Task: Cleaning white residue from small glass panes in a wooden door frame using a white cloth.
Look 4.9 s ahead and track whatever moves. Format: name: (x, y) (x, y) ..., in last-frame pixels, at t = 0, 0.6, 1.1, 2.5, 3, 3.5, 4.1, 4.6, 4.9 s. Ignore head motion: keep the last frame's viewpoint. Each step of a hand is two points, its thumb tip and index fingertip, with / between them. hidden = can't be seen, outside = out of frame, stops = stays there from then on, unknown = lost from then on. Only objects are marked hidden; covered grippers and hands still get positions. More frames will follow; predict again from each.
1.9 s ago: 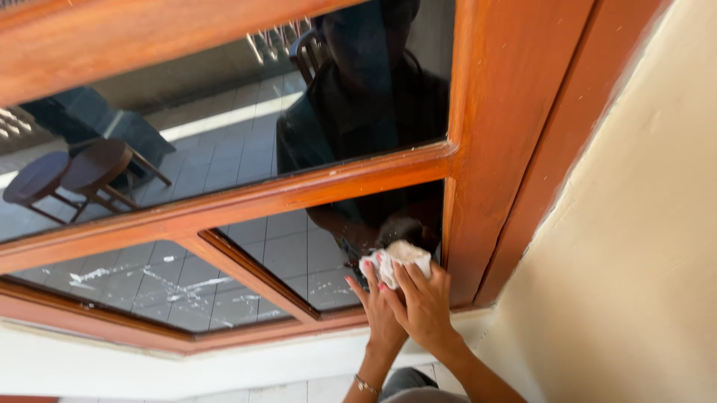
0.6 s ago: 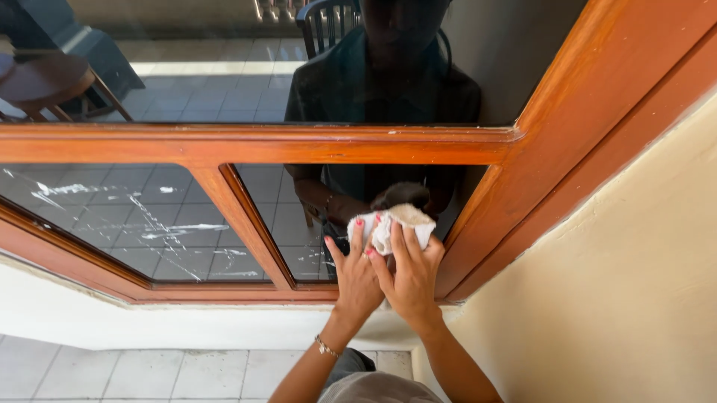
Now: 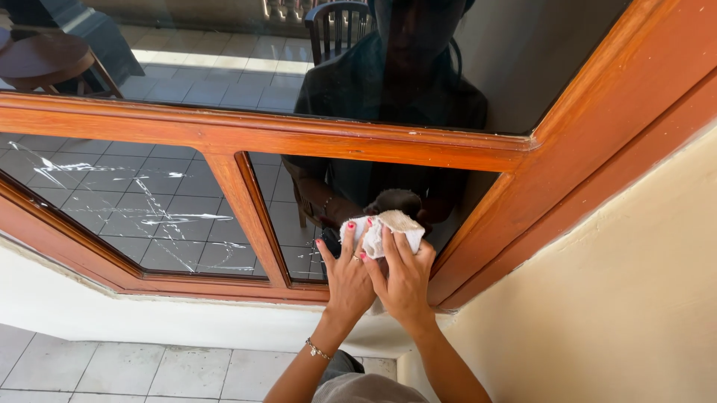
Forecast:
white cloth: (383, 233) (375, 239) (372, 235) (362, 238) (362, 243) (367, 250) (375, 252) (392, 267) (399, 254)
left hand: (379, 261)/(380, 237) (378, 267)/(376, 245) (372, 259)/(374, 236) (370, 269)/(368, 253) (370, 273)/(365, 256) (376, 278)/(372, 267) (378, 282)/(376, 264) (387, 287)/(392, 264) (395, 282)/(394, 274)
right hand: (367, 257)/(386, 228) (363, 263)/(377, 237) (361, 262)/(376, 231) (346, 271)/(360, 240) (342, 272)/(358, 239) (349, 276)/(365, 247) (359, 275)/(378, 250) (384, 283)/(401, 261) (389, 273)/(405, 249)

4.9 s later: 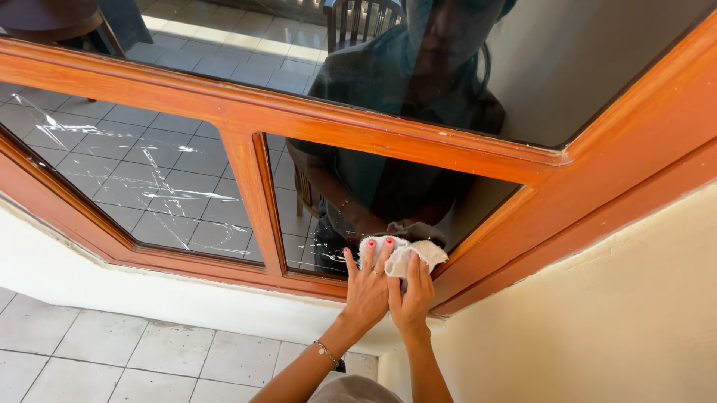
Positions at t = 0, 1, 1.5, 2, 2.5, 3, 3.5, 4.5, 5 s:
white cloth: (403, 255) (406, 248) (401, 248) (388, 257) (384, 266) (383, 267) (378, 263) (363, 255) (364, 248)
left hand: (394, 283)/(394, 275) (396, 271)/(402, 255) (393, 272)/(399, 245) (381, 282)/(387, 257) (374, 289)/(379, 266) (374, 287)/(376, 265) (368, 282)/(373, 259) (360, 276)/(361, 251) (363, 271)/(362, 244)
right hand: (392, 273)/(411, 252) (391, 266)/(416, 241) (386, 268)/(410, 239) (373, 276)/(395, 248) (374, 284)/(389, 262) (370, 283)/(386, 264) (366, 283)/(381, 263) (350, 279)/(366, 254) (350, 276)/(366, 247)

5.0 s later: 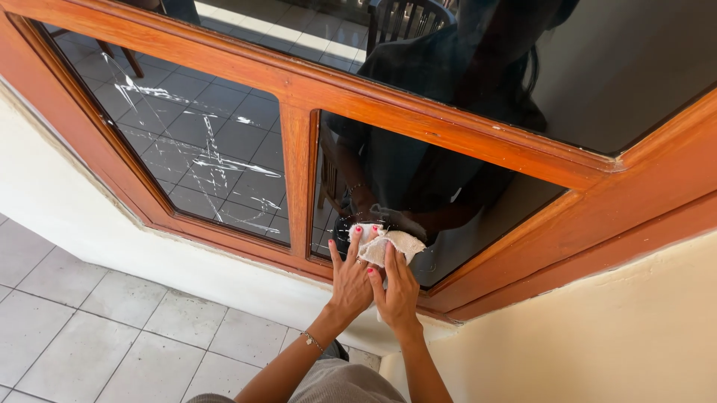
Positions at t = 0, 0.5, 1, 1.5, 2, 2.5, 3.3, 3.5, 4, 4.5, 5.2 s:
white cloth: (387, 244) (387, 247) (390, 250) (397, 257) (412, 242) (381, 232) (362, 249) (363, 243) (349, 234) (349, 230) (337, 238)
left hand: (383, 267)/(385, 240) (383, 269)/(388, 244) (388, 273)/(390, 245) (394, 280)/(399, 253) (408, 267)/(412, 239) (379, 249)/(373, 220) (362, 268)/(365, 243) (360, 262)/(365, 242) (342, 253)/(349, 234) (346, 255)/(350, 229) (338, 260)/(337, 235)
right hand: (371, 269)/(389, 243) (372, 273)/(393, 245) (375, 276)/(394, 249) (382, 279)/(403, 256) (396, 266)/(419, 242) (361, 260)/(382, 234) (344, 275)/(367, 248) (342, 265)/(368, 240) (323, 254)/(352, 229) (322, 246)/(351, 221) (315, 253)/(337, 231)

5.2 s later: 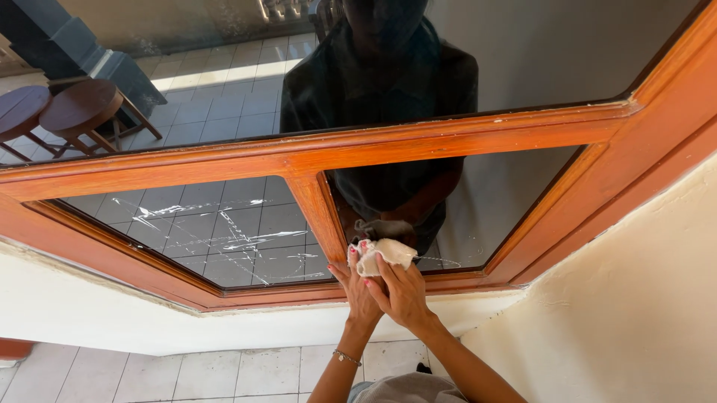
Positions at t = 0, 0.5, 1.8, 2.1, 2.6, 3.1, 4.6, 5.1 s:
white cloth: (381, 255) (389, 247) (387, 269) (385, 254) (390, 256) (388, 250) (398, 253) (404, 259)
left hand: (390, 273)/(379, 250) (397, 269)/(386, 244) (392, 286)/(385, 263) (393, 271)/(384, 250) (392, 273)/(388, 253) (392, 266)/(386, 246) (399, 268)/(394, 249) (407, 277)/(402, 257)
right hand: (368, 281)/(380, 251) (379, 272)/(387, 244) (385, 291)/(389, 269) (384, 275)/(388, 254) (387, 275)/(391, 258) (390, 268)/(392, 253) (401, 268)/(401, 253) (412, 273)/(412, 257)

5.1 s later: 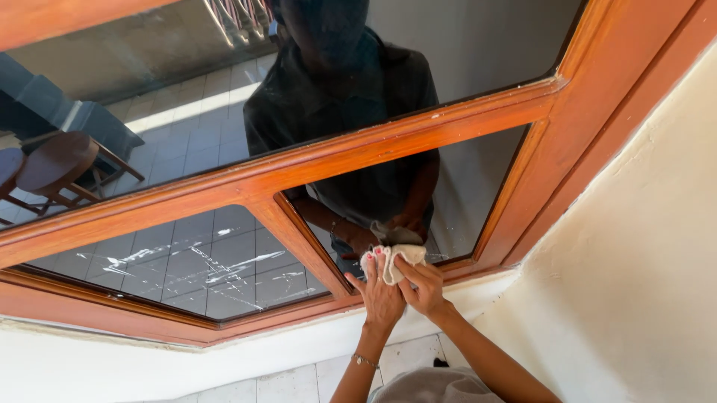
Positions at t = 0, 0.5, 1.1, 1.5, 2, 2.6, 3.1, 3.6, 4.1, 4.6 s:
white cloth: (393, 260) (394, 262) (385, 270) (378, 270) (374, 270) (376, 271) (374, 269) (374, 276) (375, 272) (378, 277)
left hand: (400, 276)/(392, 257) (399, 278)/(394, 260) (390, 284)/(385, 265) (383, 282)/(375, 264) (378, 281)/(371, 263) (382, 285)/(372, 265) (380, 285)/(372, 264) (378, 292)/(371, 273) stops
right hand: (401, 273)/(398, 257) (402, 273)/(395, 259) (393, 284)/(386, 268) (387, 285)/(377, 268) (383, 287)/(374, 268) (382, 291)/(374, 266) (380, 290)/(372, 263) (380, 297)/(371, 272) (381, 293)/(371, 267) (384, 296)/(376, 273)

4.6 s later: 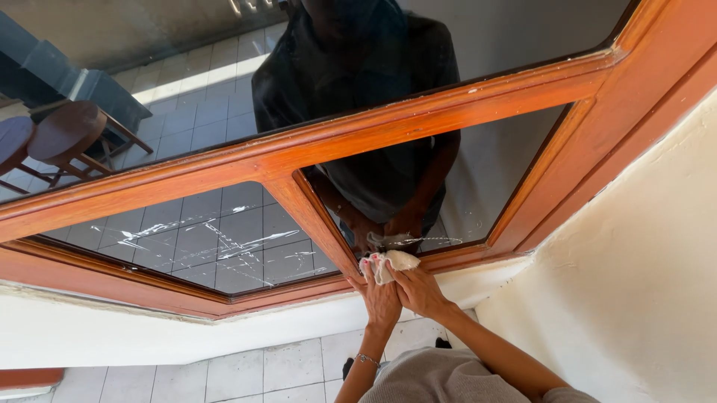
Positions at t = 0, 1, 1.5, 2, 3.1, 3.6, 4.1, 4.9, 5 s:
white cloth: (389, 264) (392, 255) (392, 258) (394, 257) (403, 248) (407, 250) (412, 249) (423, 250) (423, 249)
left hand: (392, 279)/(384, 257) (397, 270)/(389, 251) (396, 274)/(390, 255) (400, 271)/(391, 253) (407, 260)/(401, 243) (411, 265)/(405, 248) (415, 263)/(410, 247) (425, 267)/(422, 247) (425, 265)/(421, 245)
right hand: (395, 283)/(387, 260) (397, 275)/(390, 252) (397, 277)/(392, 254) (400, 273)/(394, 253) (411, 264)/(407, 243) (415, 267)/(411, 245) (419, 265)/(418, 242) (433, 267)/(431, 241) (433, 264)/(430, 240)

